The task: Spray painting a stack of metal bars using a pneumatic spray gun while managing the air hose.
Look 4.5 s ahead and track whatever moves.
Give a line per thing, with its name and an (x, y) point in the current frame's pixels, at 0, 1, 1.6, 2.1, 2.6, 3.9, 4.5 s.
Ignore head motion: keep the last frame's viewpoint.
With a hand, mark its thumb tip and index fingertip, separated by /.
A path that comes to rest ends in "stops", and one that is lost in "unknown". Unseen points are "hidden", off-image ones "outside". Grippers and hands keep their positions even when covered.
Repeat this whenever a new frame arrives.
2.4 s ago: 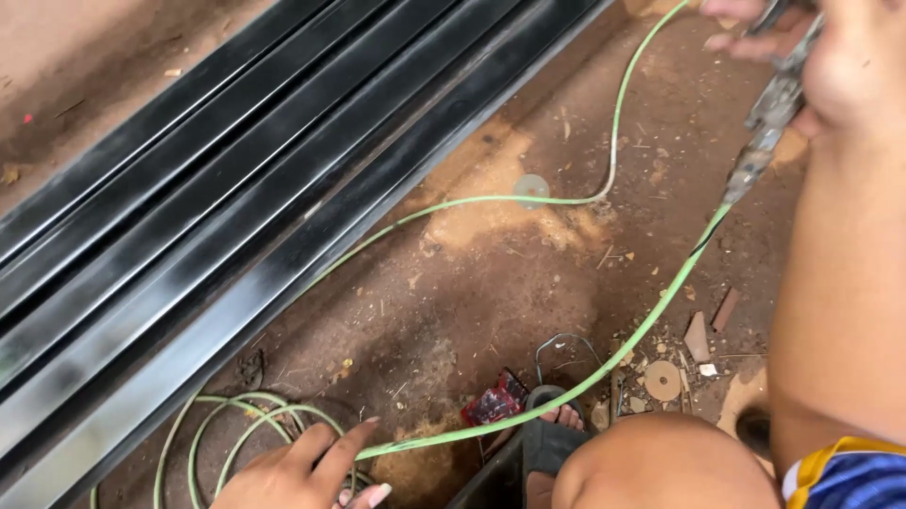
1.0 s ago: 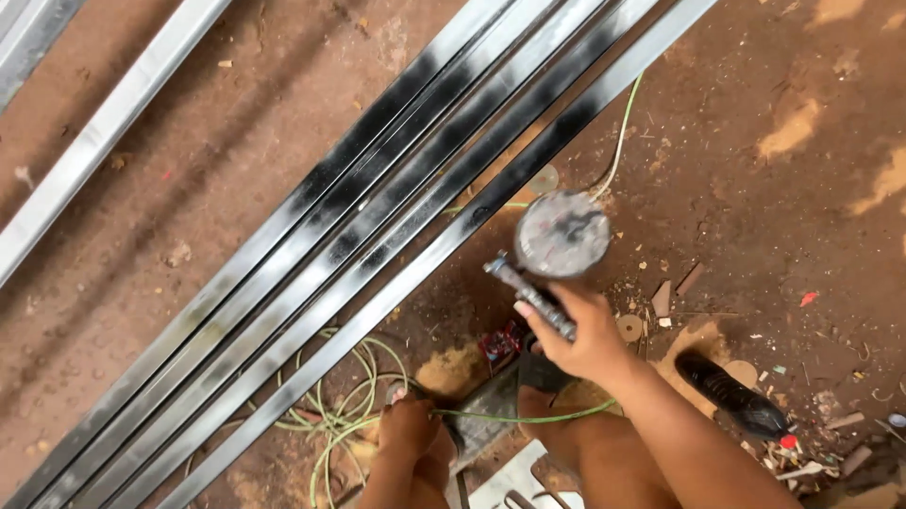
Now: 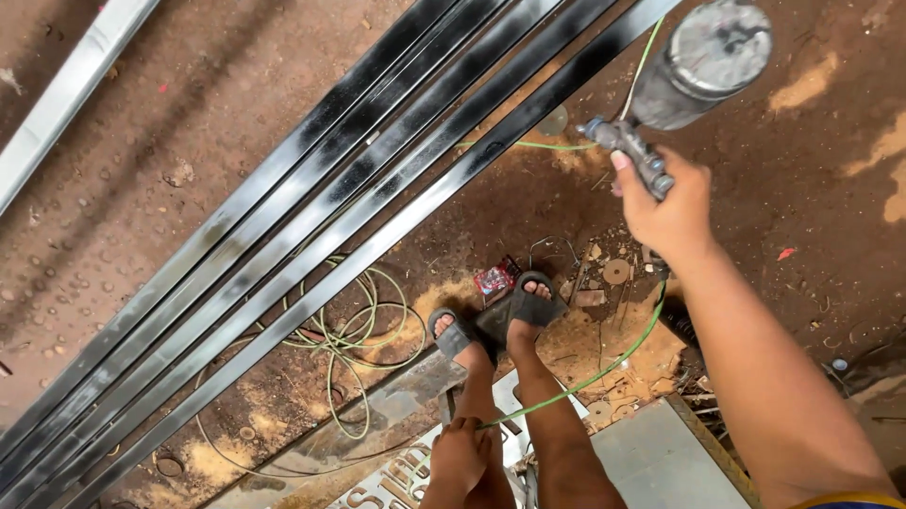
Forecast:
gray pneumatic spray gun with paint cup: (658, 120) (473, 247) (516, 215) (635, 175) (724, 268) (797, 183) (794, 63)
green air hose: (573, 390) (521, 442) (525, 430) (553, 400) outside (529, 425) (601, 370)
left hand: (488, 433)/(481, 426) (443, 475)/(436, 479) (454, 459)/(448, 466) (480, 443)/(477, 442) (620, 367)/(628, 345) (623, 415)/(611, 390) (570, 408)/(567, 385)
right hand: (620, 163)/(622, 176) (458, 294)/(466, 286) (490, 260)/(499, 260) (598, 218)/(597, 218) (706, 323)/(699, 333) (727, 218)/(709, 222) (766, 77)/(764, 86)

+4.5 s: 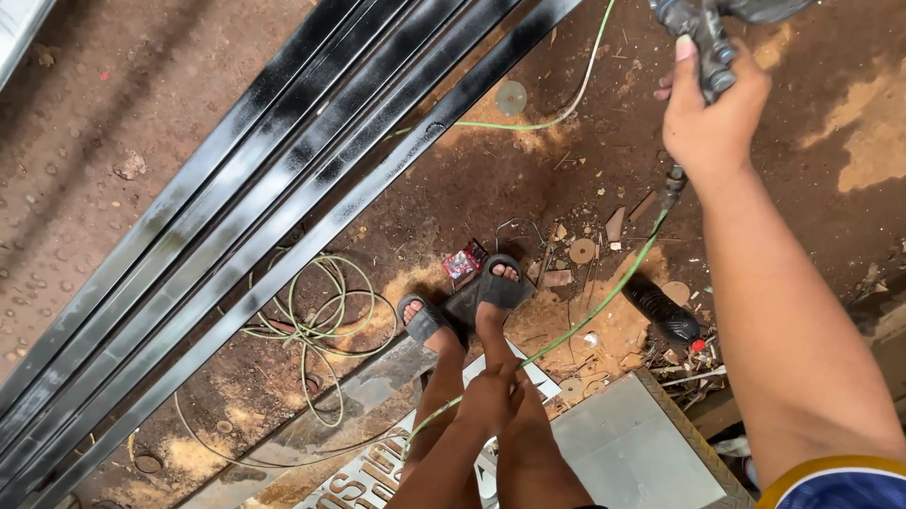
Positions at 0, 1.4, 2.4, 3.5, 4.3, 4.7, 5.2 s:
gray pneumatic spray gun with paint cup: (708, 28) outside outside (790, 19) (818, 14) outside outside
green air hose: (552, 345) (575, 316) (667, 282) (636, 370) (650, 372) (645, 341) (703, 274)
left hand: (521, 384)/(521, 362) (515, 331)/(511, 320) (610, 277)/(593, 268) (720, 158)/(723, 148) (754, 155)/(756, 146) (763, 185)/(754, 188) (679, 306)/(663, 310)
right hand: (681, 44)/(682, 53) (720, 10)/(714, 33) outside (777, 56)/(761, 71) (802, 51)/(779, 69) (798, 7)/(786, 20) outside

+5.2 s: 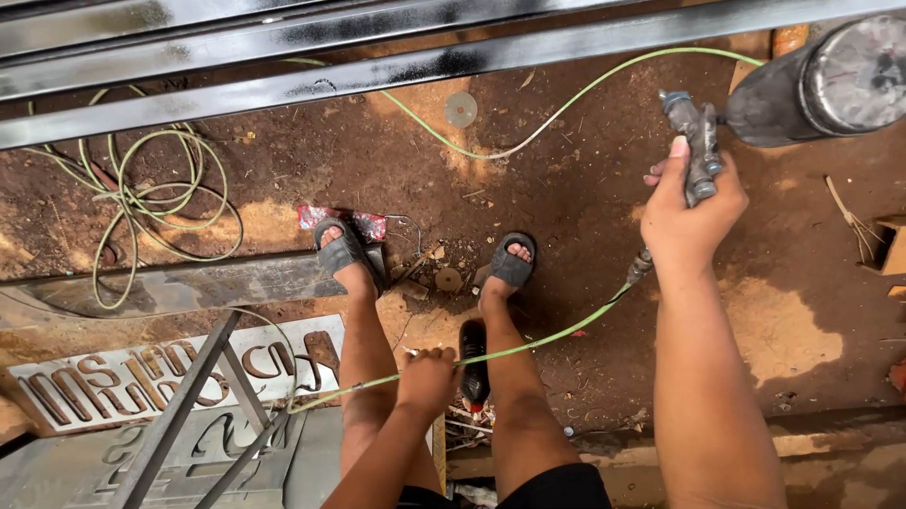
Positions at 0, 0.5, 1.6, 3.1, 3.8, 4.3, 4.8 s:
gray pneumatic spray gun with paint cup: (736, 120) (621, 130) (602, 118) (669, 111) (546, 118) (576, 111) (679, 113)
green air hose: (495, 353) (457, 381) (458, 376) (469, 369) (455, 378) (456, 378) (470, 360)
left hand: (461, 369)/(449, 365) (408, 412)/(394, 397) (413, 400)/(403, 384) (416, 396)/(400, 374) (416, 397)/(402, 379) (418, 396)/(402, 378) (435, 372)/(424, 361)
right hand: (681, 141)/(674, 160) (574, 165)/(576, 170) (559, 159)/(561, 165) (618, 142)/(619, 154) (511, 167)/(520, 175) (539, 152)/(543, 161) (629, 148)/(620, 156)

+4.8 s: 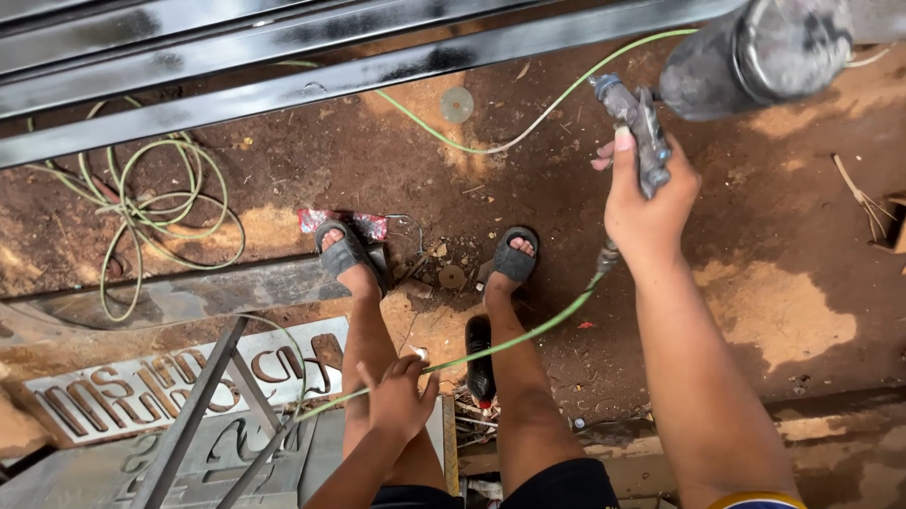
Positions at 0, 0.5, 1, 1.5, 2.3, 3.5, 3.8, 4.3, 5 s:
gray pneumatic spray gun with paint cup: (672, 96) (725, 193) (723, 199) (706, 199) (810, 90) (563, 127) (565, 123) (651, 111) (714, 199)
green air hose: (474, 356) (411, 389) (415, 391) (408, 393) (512, 348) (464, 378) (464, 376) (473, 373) (427, 383)
left hand: (439, 371)/(429, 359) (595, 278)/(604, 261) (593, 287)/(600, 276) (588, 287)/(597, 280) (497, 359)/(491, 356) (427, 393)/(425, 392) (432, 392)/(431, 389) (439, 387)/(437, 383) (591, 293)/(602, 278)
right hand: (623, 135)/(613, 144) (674, 235)/(646, 229) (675, 240)/(648, 233) (656, 233)/(632, 229) (763, 98)/(752, 114) (529, 187)/(531, 184) (532, 174)/(538, 182) (605, 147)/(604, 154) (666, 236)/(638, 235)

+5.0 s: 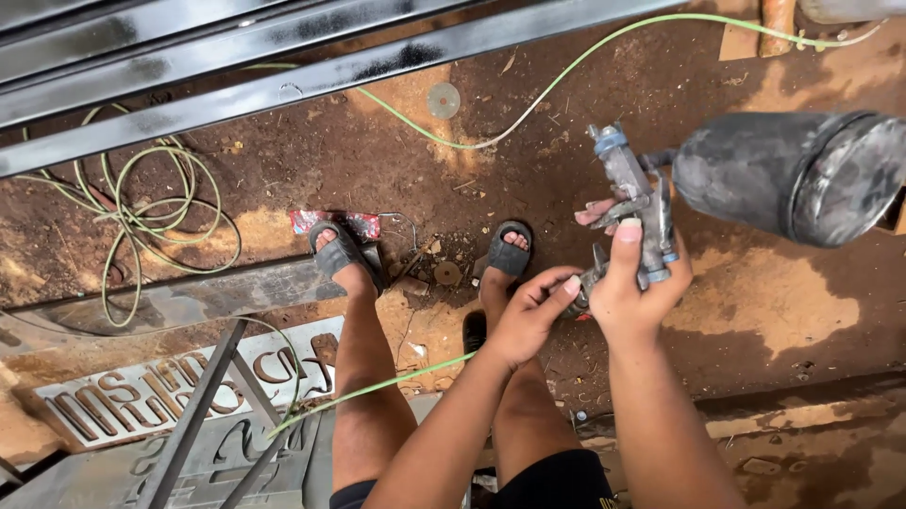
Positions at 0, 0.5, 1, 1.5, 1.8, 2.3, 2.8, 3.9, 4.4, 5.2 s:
gray pneumatic spray gun with paint cup: (682, 181) (666, 184) (663, 183) (647, 171) (645, 169) (628, 145) (801, 67) (719, 76) (608, 87) (521, 103)
green air hose: (411, 376) (411, 374) (411, 376) (434, 379) (428, 365) (425, 375) (488, 341) (478, 368) (465, 375) (448, 378)
left hand: (571, 282)/(582, 266) (564, 278)/(575, 270) (563, 277)/(577, 272) (556, 302)/(564, 325) (546, 294)/(550, 324) (567, 316)/(564, 301) (397, 391)/(389, 376) (411, 385)/(404, 387) (403, 391)/(401, 390) (399, 394)/(397, 399)
right hand: (628, 218)/(603, 219) (620, 219)/(598, 215) (615, 215)/(595, 211) (596, 206)/(581, 205) (546, 236)/(575, 186) (569, 192)/(553, 210) (757, 90)/(732, 109) (665, 101)/(647, 138) (565, 134)/(564, 168) (494, 158)/(500, 174)

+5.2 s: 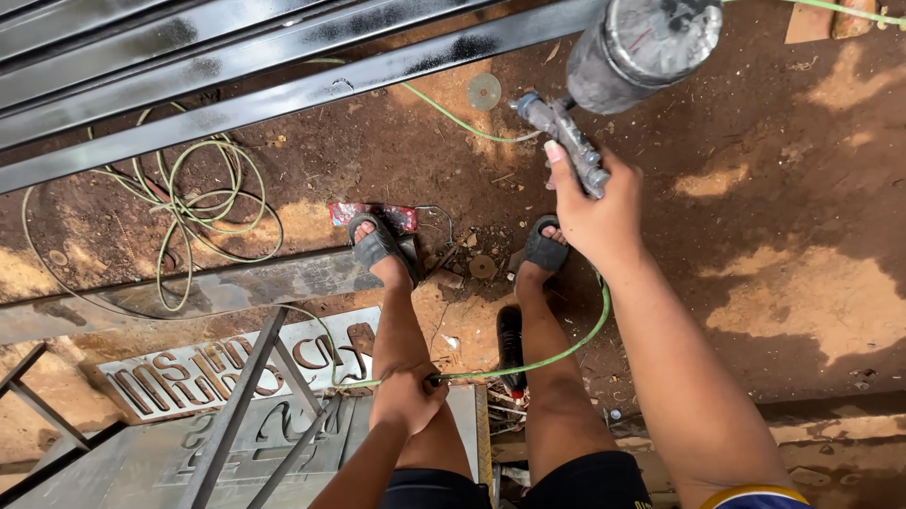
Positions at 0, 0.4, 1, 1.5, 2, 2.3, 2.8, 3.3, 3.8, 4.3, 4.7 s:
gray pneumatic spray gun with paint cup: (583, 96) (646, 85) (821, 216) outside hidden hidden hidden hidden hidden hidden hidden
green air hose: (488, 373) (498, 372) (489, 397) outside outside outside outside outside outside outside outside
left hand: (440, 387)/(438, 392) (441, 385)/(438, 391) (612, 337)/(630, 323) outside/(843, 497) outside outside outside outside outside outside outside
right hand: (552, 154)/(557, 170) (602, 129)/(599, 158) (743, 260)/(696, 256) unknown

